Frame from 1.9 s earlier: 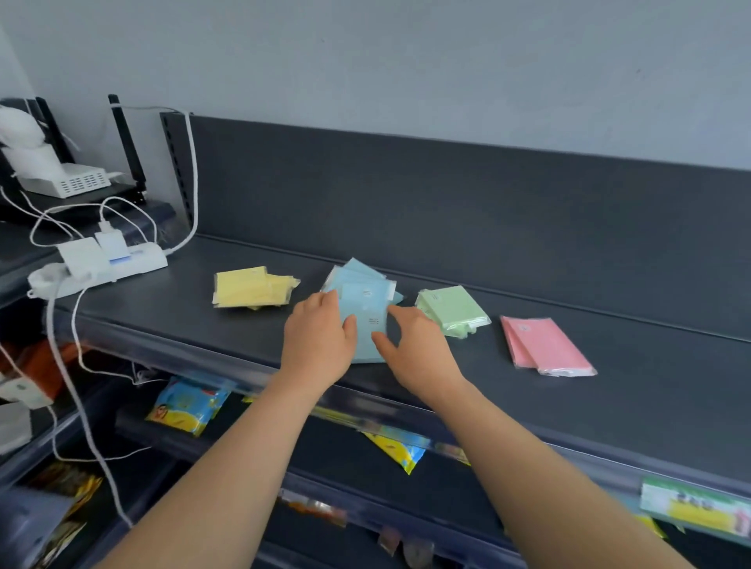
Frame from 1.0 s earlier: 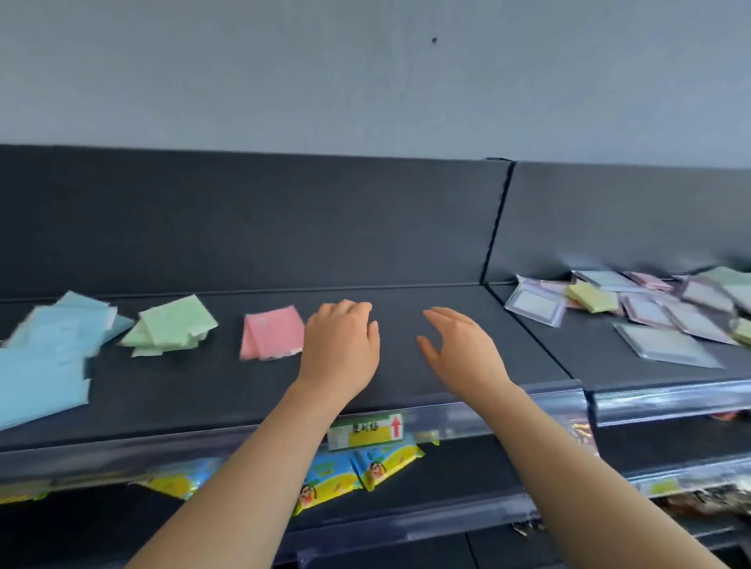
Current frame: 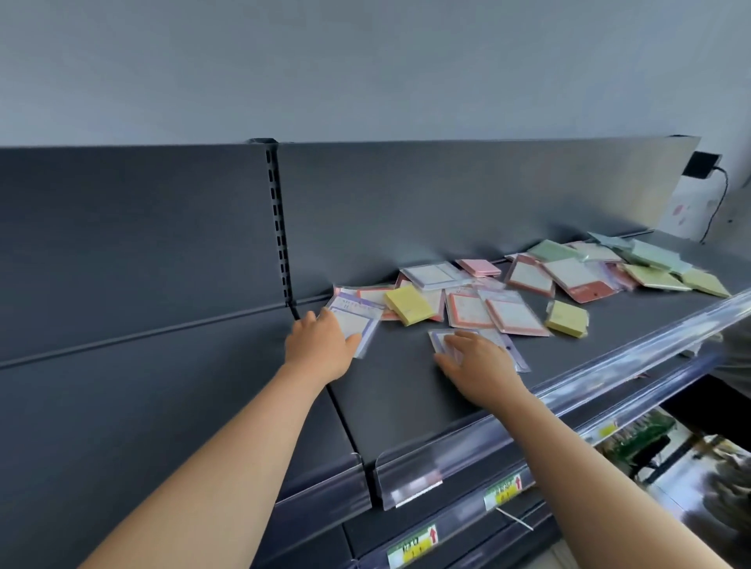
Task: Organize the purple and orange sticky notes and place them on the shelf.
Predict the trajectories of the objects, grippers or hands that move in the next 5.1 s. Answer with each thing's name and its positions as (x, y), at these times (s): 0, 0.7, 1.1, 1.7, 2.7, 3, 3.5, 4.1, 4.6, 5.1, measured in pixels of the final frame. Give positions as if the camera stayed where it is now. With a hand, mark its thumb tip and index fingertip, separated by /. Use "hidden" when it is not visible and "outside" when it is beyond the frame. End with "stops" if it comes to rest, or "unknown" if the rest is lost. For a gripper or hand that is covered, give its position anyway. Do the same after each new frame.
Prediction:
purple-bordered sticky note pack: (354, 319) (376, 361) (386, 361) (380, 342) (82, 403) outside (13, 411) (22, 419) stops
purple-bordered sticky note pack: (475, 347) (454, 362) (469, 368) (432, 362) (156, 422) (74, 431) (41, 437) (19, 443) stops
orange-bordered sticky note pack: (513, 313) (513, 313) (513, 313) (513, 313) (513, 313) (513, 313) (513, 313) (513, 313) (513, 313) (514, 293)
left hand: (356, 333)/(326, 320) (389, 367)/(342, 359) (403, 369)/(360, 358) (401, 349)/(374, 343) (79, 465)/(86, 425) outside outside (141, 382)/(140, 381) (404, 324)/(395, 323) (436, 291)/(436, 277)
right hand: (438, 353)/(448, 356) (443, 376)/(446, 326) (454, 384)/(460, 333) (441, 376)/(442, 301) (207, 415)/(205, 384) (95, 438)/(135, 377) (51, 437)/(78, 438) (225, 379)/(236, 350) (465, 327)/(464, 318) (500, 317)/(494, 297)

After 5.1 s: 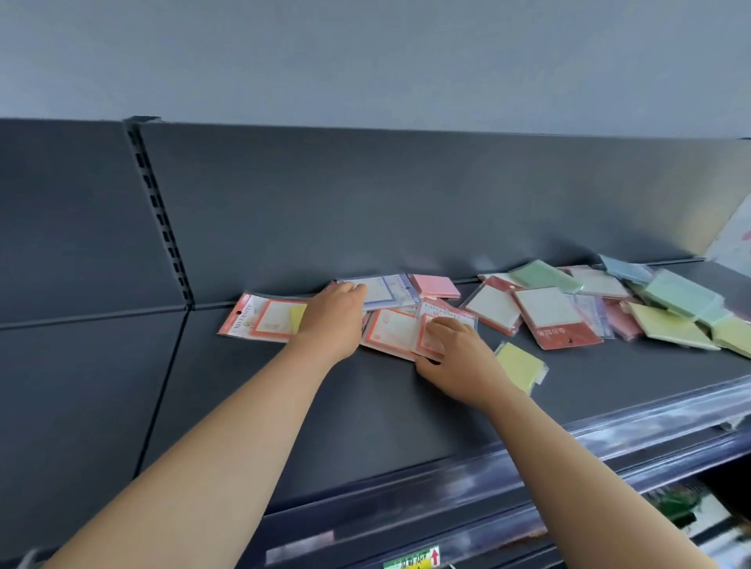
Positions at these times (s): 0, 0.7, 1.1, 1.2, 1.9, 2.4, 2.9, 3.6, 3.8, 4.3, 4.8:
purple-bordered sticky note pack: (380, 291) (363, 296) (365, 301) (365, 301) (365, 301) (365, 301) (365, 301) (365, 301) (365, 301) (353, 308) (332, 321)
orange-bordered sticky note pack: (392, 331) (392, 331) (401, 339) (405, 338) (283, 348) outside outside outside outside stops
orange-bordered sticky note pack: (444, 327) (443, 334) (448, 344) (448, 341) (333, 348) (5, 393) outside (3, 401) stops
orange-bordered sticky note pack: hidden hidden (424, 309) (424, 309) (424, 309) (424, 309) (424, 309) (424, 309) (424, 309) (424, 309) (399, 315)
left hand: (349, 313)/(358, 296) (354, 313)/(355, 311) (407, 343)/(391, 335) (409, 345)/(407, 346) (309, 367)/(317, 345) outside outside outside (97, 331)/(111, 305) (310, 308)/(300, 300) (317, 327)/(312, 318)
right hand: (417, 357)/(425, 329) (433, 364)/(428, 330) (441, 375)/(449, 337) (443, 374)/(450, 332) (340, 368)/(342, 310) (46, 414)/(70, 343) outside/(49, 354) (85, 367)/(121, 334) (215, 340)/(235, 323) (368, 332)/(355, 316) (402, 332)/(415, 320)

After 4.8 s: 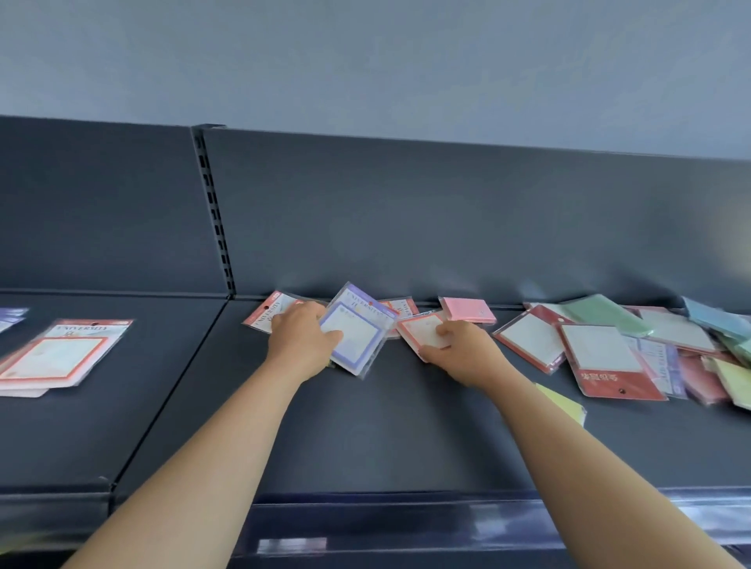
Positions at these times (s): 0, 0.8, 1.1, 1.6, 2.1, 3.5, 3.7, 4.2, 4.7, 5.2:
purple-bordered sticky note pack: (356, 328) (286, 341) (285, 337) (306, 321) (319, 325) stops
orange-bordered sticky note pack: (426, 332) (406, 317) (405, 327) (420, 329) (426, 346) stops
small yellow sticky note pad: (563, 406) (563, 406) (563, 406) (563, 406) (563, 406) (641, 360) (636, 358) (612, 362) (522, 344) (204, 364)
large yellow sticky note pad: (736, 381) (736, 381) hidden hidden hidden outside outside outside (656, 371) (273, 374)
left hand: (336, 330)/(334, 321) (258, 352)/(252, 346) (267, 343)/(257, 339) (285, 317)/(268, 309) (435, 311)/(427, 295) (643, 347)/(612, 329) (630, 350)/(601, 333) (615, 354)/(587, 333) (510, 349)/(502, 322) (183, 387)/(209, 354)
right hand: (422, 349)/(440, 339) (427, 325)/(411, 317) (432, 345)/(413, 342) (429, 332)/(443, 293) (537, 335)/(541, 320) (719, 370)/(707, 365) (708, 371)/(696, 364) (682, 402)/(706, 380) (615, 352)/(602, 344) (332, 356)/(318, 350)

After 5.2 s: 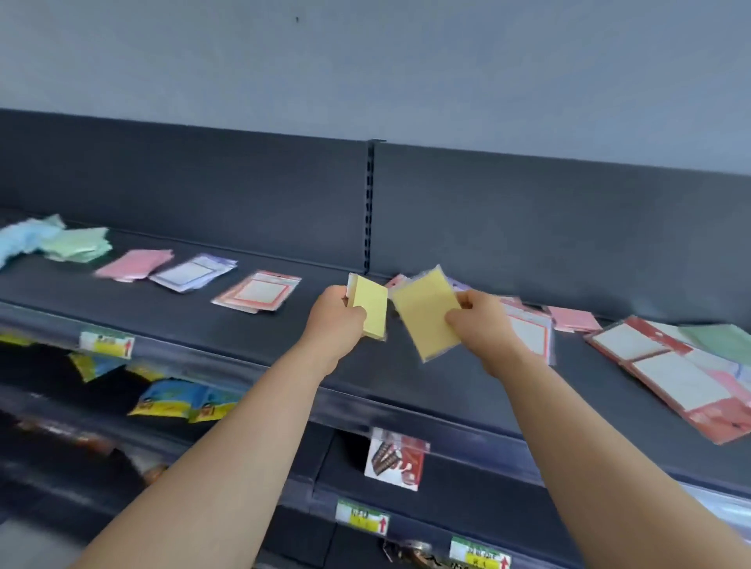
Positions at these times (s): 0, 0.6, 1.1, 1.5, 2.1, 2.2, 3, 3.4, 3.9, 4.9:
small yellow sticky note pad: (368, 306) (176, 275) (37, 257) outside outside outside outside outside outside outside
large yellow sticky note pad: (427, 313) (216, 264) (67, 236) outside outside outside outside outside outside outside
left hand: (355, 318)/(368, 302) (167, 281)/(175, 270) (25, 257)/(29, 249) outside outside outside outside outside outside outside
right hand: (457, 319)/(444, 314) (257, 273)/(252, 269) (120, 245)/(116, 240) (11, 238)/(9, 232) outside outside outside outside outside outside/(7, 203)

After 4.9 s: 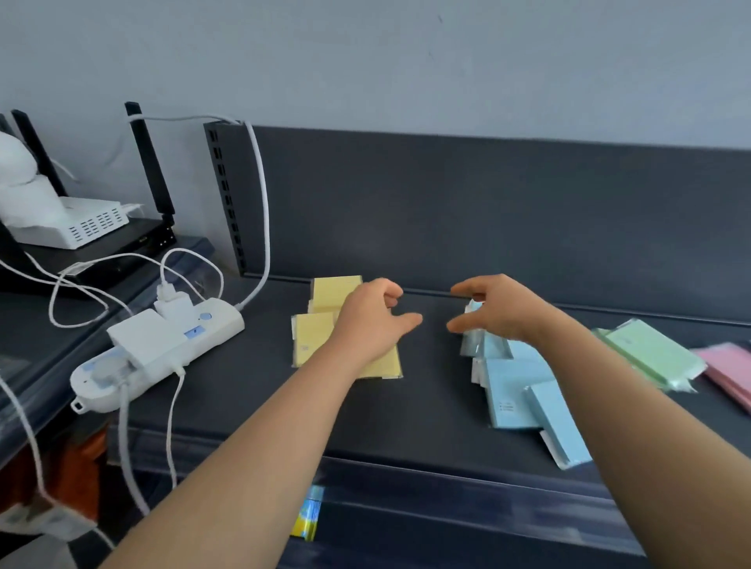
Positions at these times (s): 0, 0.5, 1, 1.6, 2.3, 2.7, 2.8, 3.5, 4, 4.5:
light blue sticky note pack: (519, 392) (524, 393) (503, 344) (503, 345) hidden hidden hidden hidden hidden hidden
left hand: (421, 313)/(401, 290) (564, 416)/(507, 355) (512, 370)/(472, 331) (637, 312)/(612, 285) outside outside outside outside outside outside
right hand: (447, 327)/(450, 288) (561, 422)/(548, 335) (514, 362)/(528, 318) (695, 326)/(696, 297) outside outside outside outside outside outside

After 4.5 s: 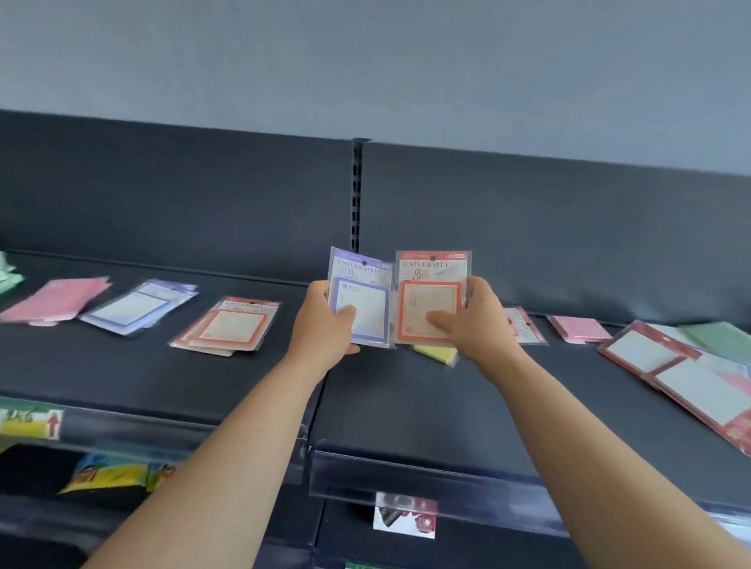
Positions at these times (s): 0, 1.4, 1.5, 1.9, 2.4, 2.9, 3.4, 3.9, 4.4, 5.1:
purple-bordered sticky note pack: (360, 298) (189, 302) (148, 304) stops
orange-bordered sticky note pack: (431, 298) (229, 323) stops
orange-bordered sticky note pack: (399, 307) (399, 307) (399, 307) (399, 307) (399, 307) (421, 314) (432, 319) (411, 302) (389, 274) (174, 312)
orange-bordered sticky note pack: (523, 326) (523, 326) (523, 326) (523, 326) (523, 326) (523, 326) (501, 323) (485, 317) (487, 248) (252, 287)
small yellow sticky note pad: (437, 352) (437, 352) (437, 352) (437, 352) (452, 336) (444, 371) stops
dark red pack of white notes: (478, 328) (478, 328) (478, 328) (478, 328) (475, 325) (483, 344) (499, 369) stops
left hand: (345, 306)/(342, 286) (145, 295)/(140, 282) (158, 288)/(162, 278) (306, 306)/(309, 294) (452, 331)/(450, 304) (439, 325)/(422, 313) (448, 333)/(397, 301) (410, 310)/(386, 288) (392, 285)/(368, 268) (178, 313)/(154, 302)
right hand: (433, 312)/(449, 285) (229, 317)/(265, 313) (249, 312)/(280, 303) (386, 323)/(399, 315) (490, 339)/(483, 325) (490, 344)/(500, 332) (501, 329)/(524, 323) (480, 321)/(513, 309) (512, 239)/(517, 236) (276, 284)/(273, 279)

